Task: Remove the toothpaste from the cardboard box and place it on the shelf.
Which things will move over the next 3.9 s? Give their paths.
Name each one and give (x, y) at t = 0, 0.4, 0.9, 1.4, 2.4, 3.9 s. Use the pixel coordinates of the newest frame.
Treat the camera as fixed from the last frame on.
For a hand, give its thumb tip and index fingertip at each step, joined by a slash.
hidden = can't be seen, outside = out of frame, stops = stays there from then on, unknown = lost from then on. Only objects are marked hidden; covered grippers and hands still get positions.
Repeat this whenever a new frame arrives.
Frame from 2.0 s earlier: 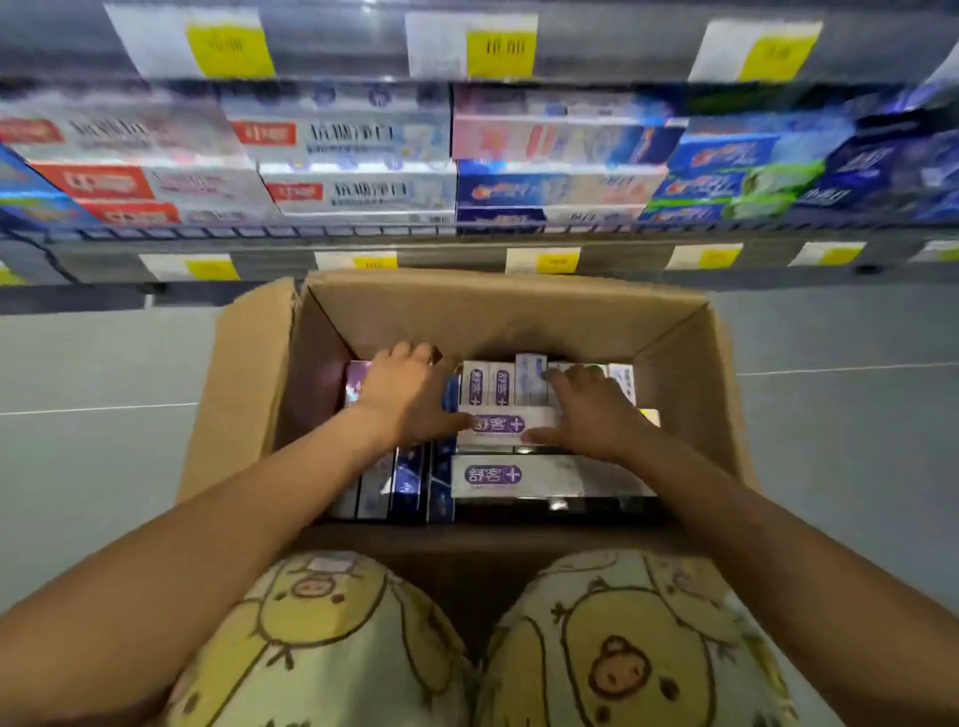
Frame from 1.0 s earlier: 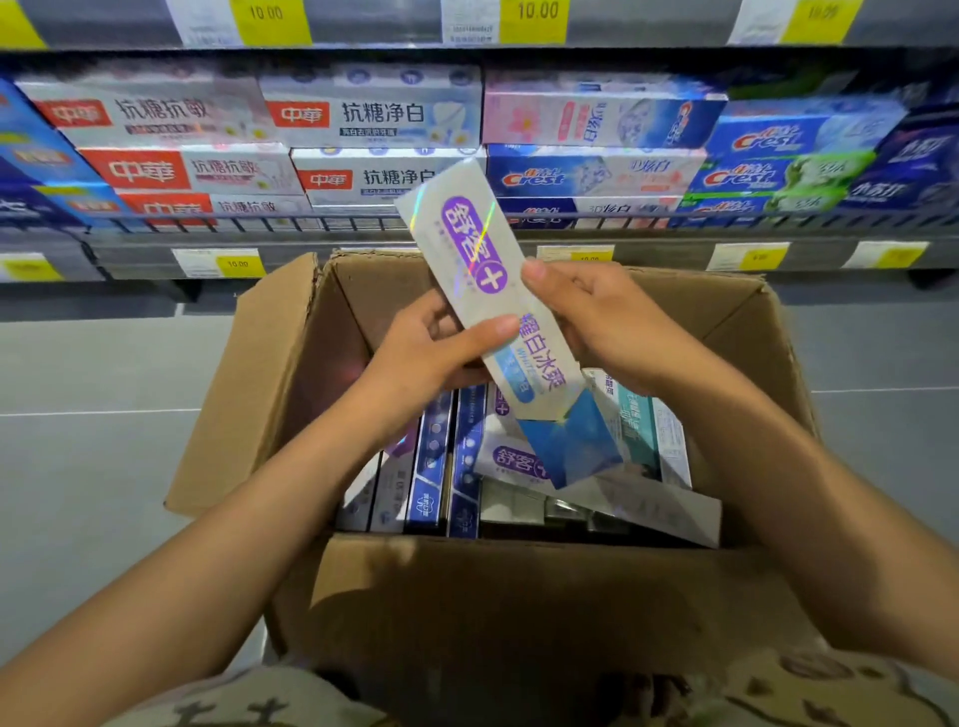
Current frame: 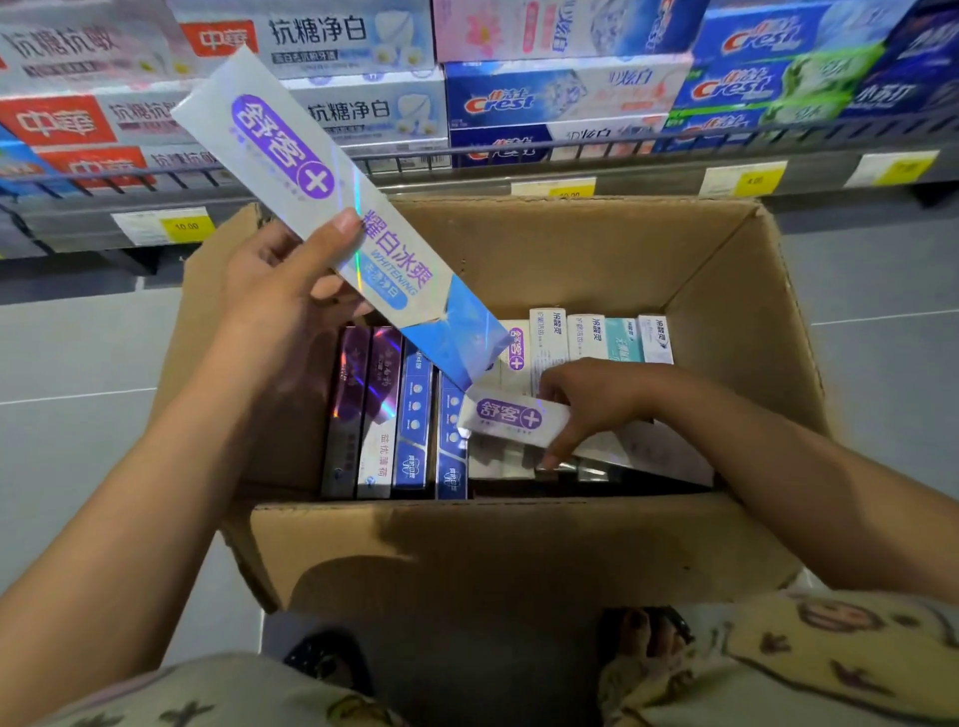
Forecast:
white and blue Saky toothpaste box: (348, 225) (319, 200) outside hidden hidden hidden
white and blue Saky toothpaste box: (584, 435) (583, 394) outside hidden hidden hidden
left hand: (358, 221)/(372, 223) (325, 200)/(336, 202) outside unknown
right hand: (538, 461)/(535, 411) (551, 369)/(544, 372) outside/(598, 26) unknown

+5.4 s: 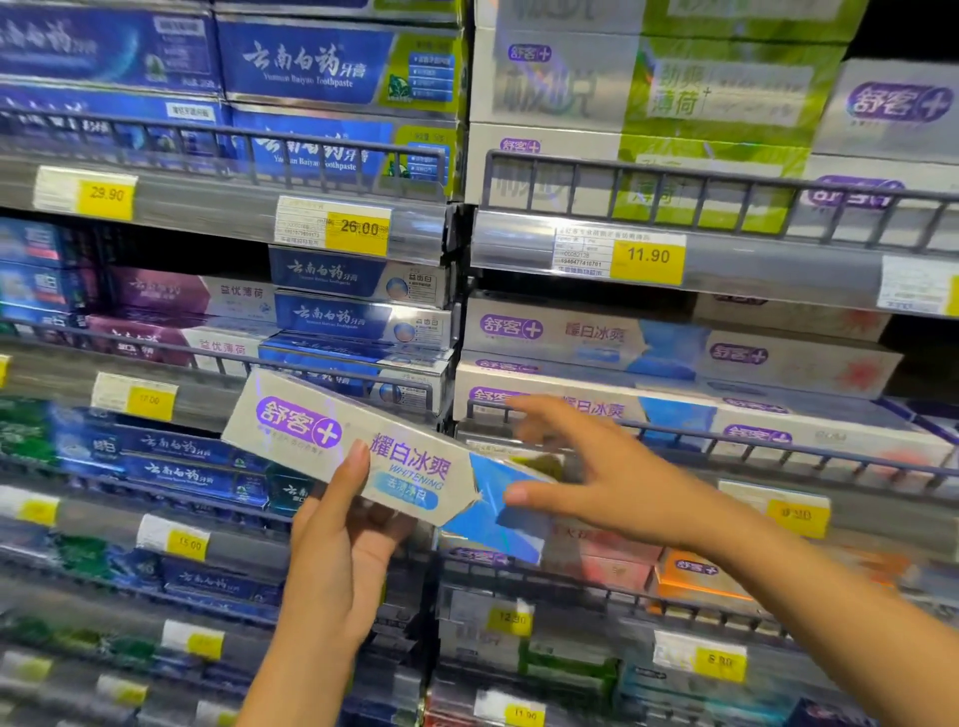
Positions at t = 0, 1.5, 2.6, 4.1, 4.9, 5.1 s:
white and blue Saky toothpaste box: (387, 465) (601, 361) (620, 359) hidden hidden hidden
left hand: (372, 439)/(374, 427) (518, 338)/(475, 300) (631, 434)/(554, 376) outside outside outside
right hand: (505, 489)/(493, 401) (694, 371)/(725, 328) (822, 470)/(866, 405) outside outside outside

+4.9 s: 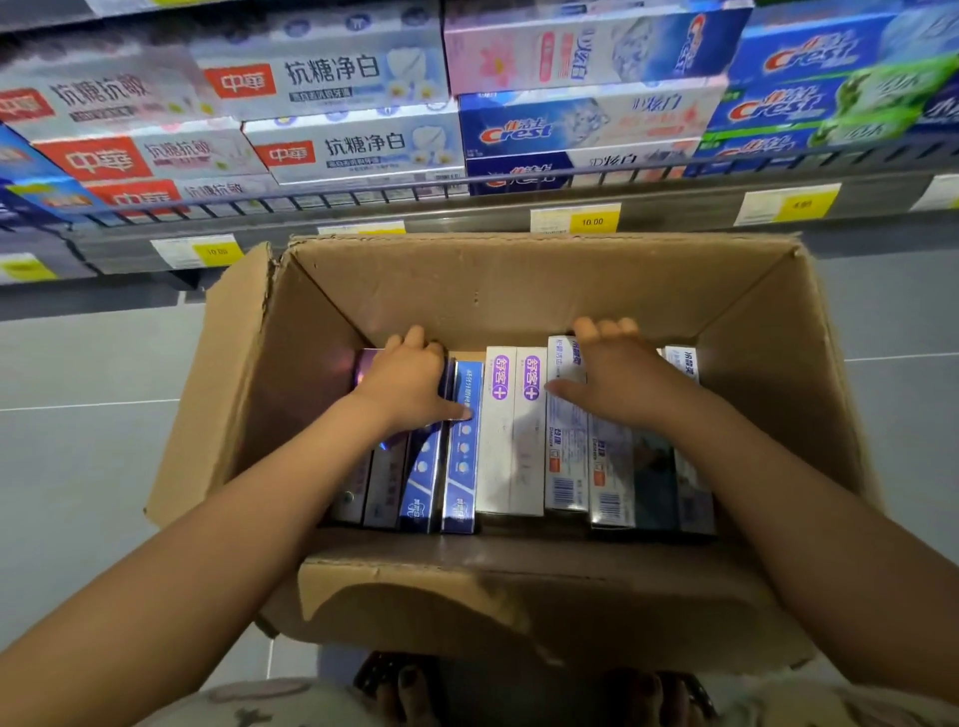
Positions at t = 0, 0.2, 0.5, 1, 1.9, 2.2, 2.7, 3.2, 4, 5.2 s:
blue Yunnan Baiyao toothpaste box: (423, 468) (423, 468) (428, 438) (524, 392) (575, 391) (579, 388) (594, 377) (638, 350) hidden hidden
blue Yunnan Baiyao toothpaste box: (463, 447) (463, 447) (463, 447) (463, 447) (463, 447) (458, 444) (458, 398) (442, 341) hidden hidden
left hand: (469, 413)/(436, 359) (472, 409)/(433, 357) (457, 387)/(434, 347) (493, 339)/(490, 296) (500, 354)/(472, 374) (495, 394)/(455, 362) (469, 358)/(472, 317) (404, 230)/(409, 249) unknown
right hand: (541, 382)/(567, 330) (539, 381)/(564, 322) (530, 389)/(550, 335) (515, 384)/(510, 369) (546, 376)/(560, 374) (551, 376)/(559, 368) (562, 364)/(560, 354) (601, 328)/(591, 322) unknown

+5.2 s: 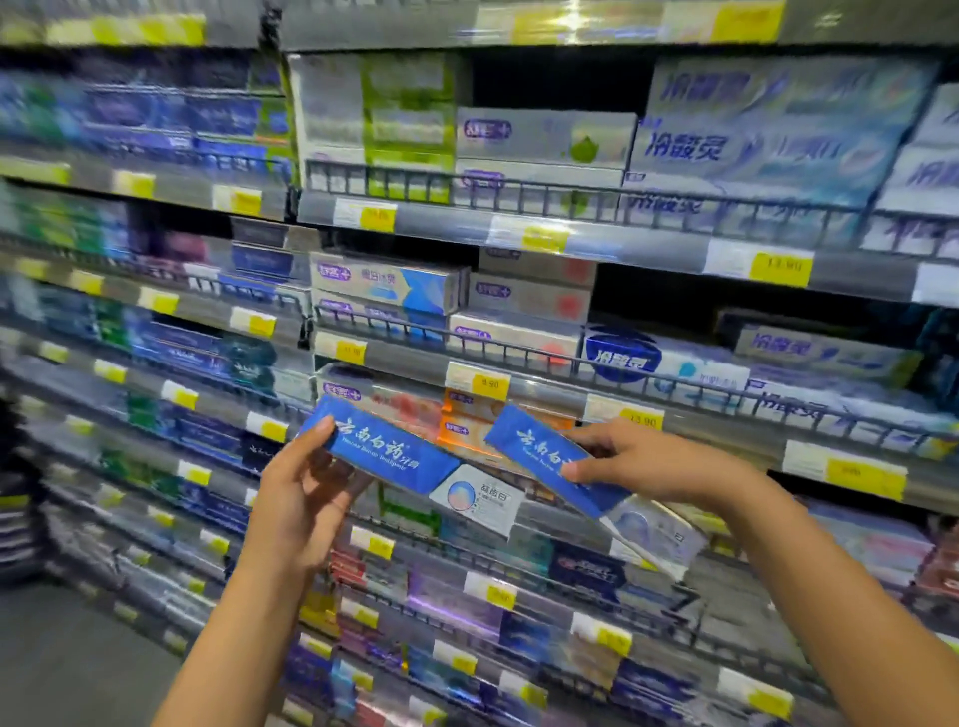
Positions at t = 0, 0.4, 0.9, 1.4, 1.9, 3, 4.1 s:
blue Yunnan Baiyao toothpaste box: (595, 490) (403, 401) (265, 326) (240, 271) (267, 271) (244, 264) (249, 268)
blue Yunnan Baiyao toothpaste box: (415, 465) (213, 391) (78, 320) (129, 288) (151, 279) (159, 264) (222, 231)
left hand: (334, 425)/(353, 435) (137, 361)/(149, 354) (12, 294)/(33, 288) (73, 263)/(106, 264) (112, 256)/(133, 256) (132, 245)/(145, 238) (200, 232)/(199, 222)
right hand: (554, 465)/(544, 463) (339, 376)/(360, 386) (207, 304)/(240, 312) (205, 261)/(230, 251) (242, 263)/(263, 263) (227, 239)/(251, 238) (259, 243)/(279, 229)

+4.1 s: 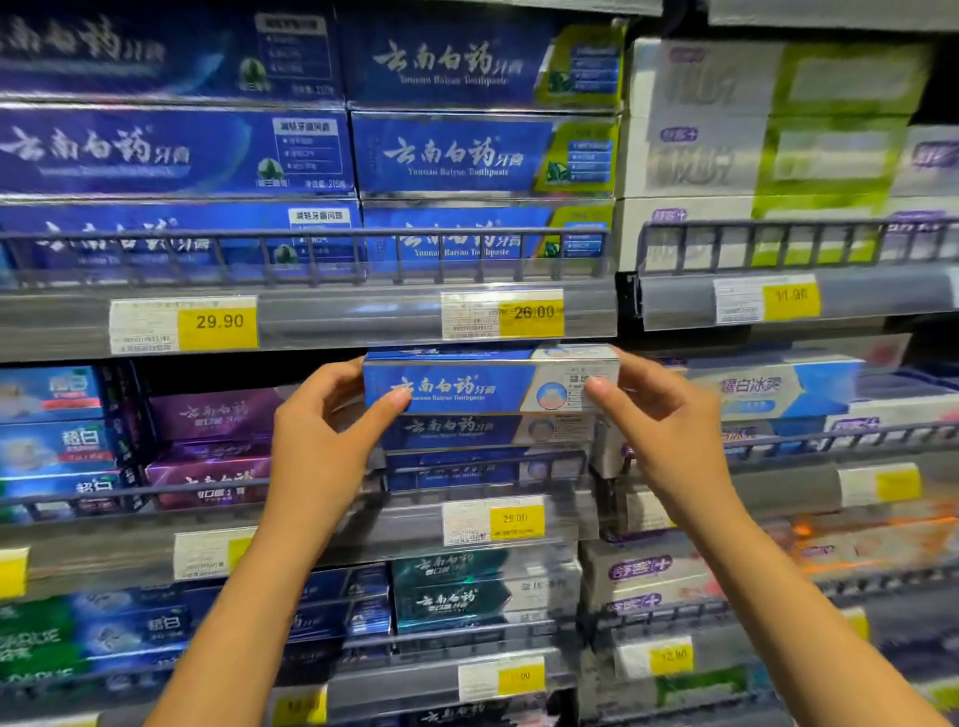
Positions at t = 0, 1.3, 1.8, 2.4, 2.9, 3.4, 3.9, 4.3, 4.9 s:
left hand: (403, 390)/(394, 371) (395, 376)/(382, 363) (407, 376)/(382, 363) (537, 492)/(439, 422) outside/(665, 579) outside outside outside outside
right hand: (590, 385)/(593, 349) (556, 367)/(575, 349) (562, 375)/(577, 338) (638, 473)/(674, 411) outside/(829, 607) outside outside outside outside

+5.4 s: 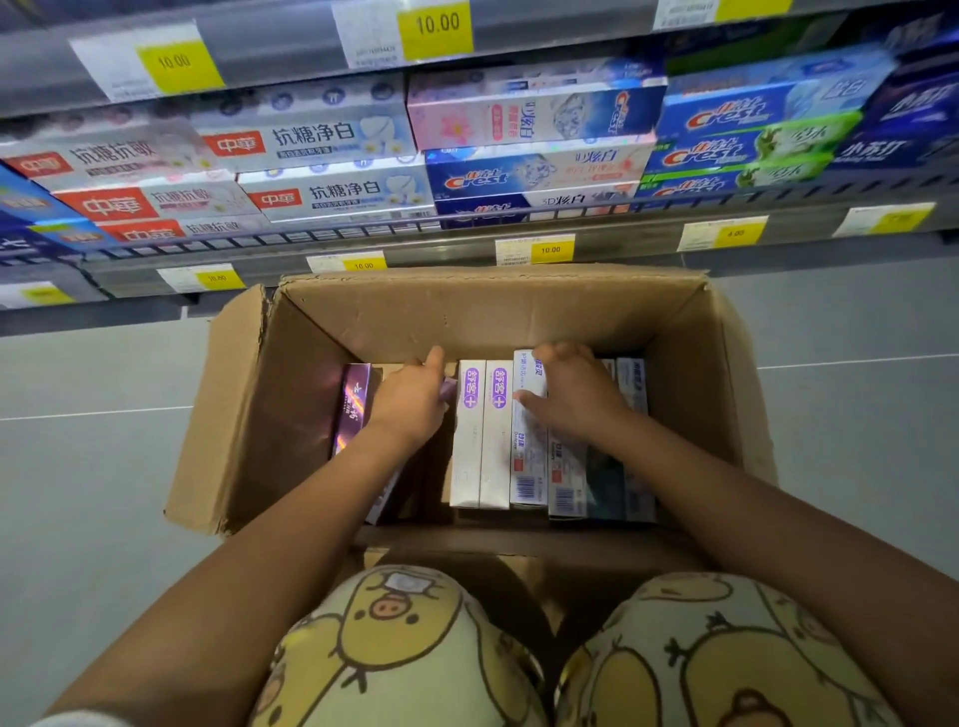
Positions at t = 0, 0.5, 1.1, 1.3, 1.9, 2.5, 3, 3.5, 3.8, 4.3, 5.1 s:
purple Yunnan Baiyao toothpaste box: (408, 442) (473, 388) (535, 393) (538, 394) (537, 389) (534, 377) (541, 383) outside hidden hidden hidden
purple Yunnan Baiyao toothpaste box: (351, 417) (351, 417) (351, 417) (351, 417) (380, 450) (413, 411) (429, 404) (306, 212) hidden hidden hidden
left hand: (445, 390)/(434, 365) (452, 332)/(425, 302) (412, 358)/(384, 363) (422, 365)/(389, 363) (419, 401)/(413, 378) (392, 341)/(381, 320) (392, 343)/(377, 311) outside/(125, 96) unknown
right hand: (514, 390)/(533, 348) (463, 404)/(461, 380) (522, 401)/(515, 385) (523, 399)/(517, 383) (518, 394)/(511, 387) (519, 371)/(513, 385) (527, 388)/(515, 376) outside/(680, 15) unknown

